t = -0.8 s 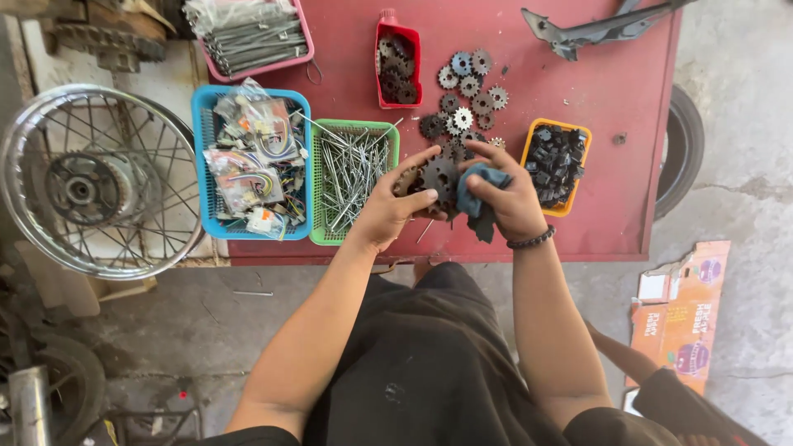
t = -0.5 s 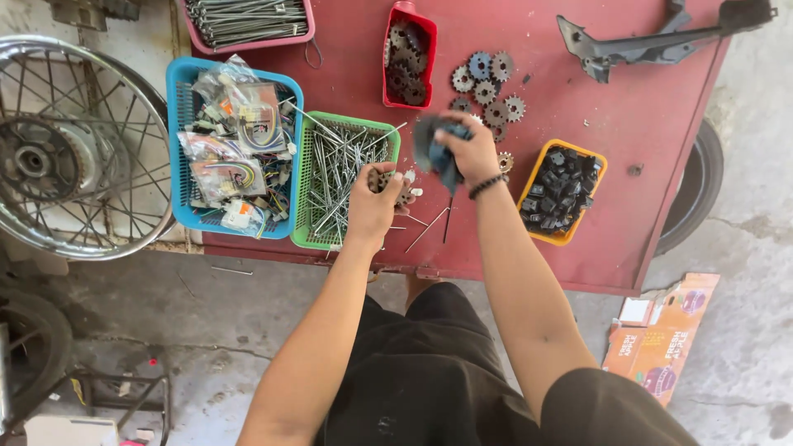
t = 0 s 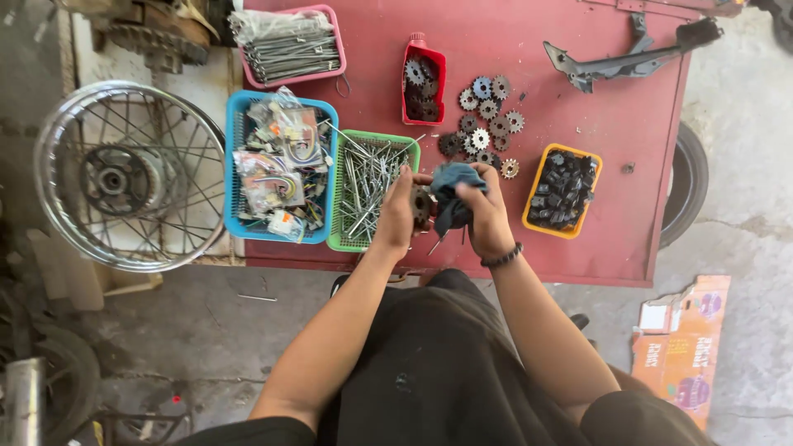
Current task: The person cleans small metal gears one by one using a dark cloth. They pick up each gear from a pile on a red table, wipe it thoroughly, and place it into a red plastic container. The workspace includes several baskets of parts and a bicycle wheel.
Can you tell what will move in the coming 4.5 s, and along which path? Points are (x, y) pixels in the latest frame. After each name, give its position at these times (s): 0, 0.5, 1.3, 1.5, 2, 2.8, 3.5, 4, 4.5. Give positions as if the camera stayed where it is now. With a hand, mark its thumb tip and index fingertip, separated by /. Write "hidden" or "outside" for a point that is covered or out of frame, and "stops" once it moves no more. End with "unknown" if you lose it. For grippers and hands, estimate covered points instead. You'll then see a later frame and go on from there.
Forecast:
dark blue cloth: (454, 192) (420, 289) (527, 239) (496, 250) (458, 265) (465, 276) (476, 276) (445, 283) (440, 287)
bunch of rusty gears: (420, 204) (401, 275) (470, 218) (464, 222) (450, 233) (429, 249) (438, 249) hidden hidden
left hand: (404, 165)/(431, 182) (400, 222)/(423, 252) (494, 205)/(495, 199) (460, 206)/(492, 211) (404, 214)/(463, 216) (430, 256)/(444, 232) (449, 249)/(447, 237) (410, 220)/(441, 260) (408, 227)/(457, 253)
right hand: (462, 184)/(467, 169) (427, 302)/(417, 287) (525, 240)/(531, 224) (492, 263)/(494, 247) (460, 284)/(456, 274) (461, 254)/(468, 253) (466, 264)/(474, 256) (444, 295)/(438, 280) (433, 297)/(431, 287)

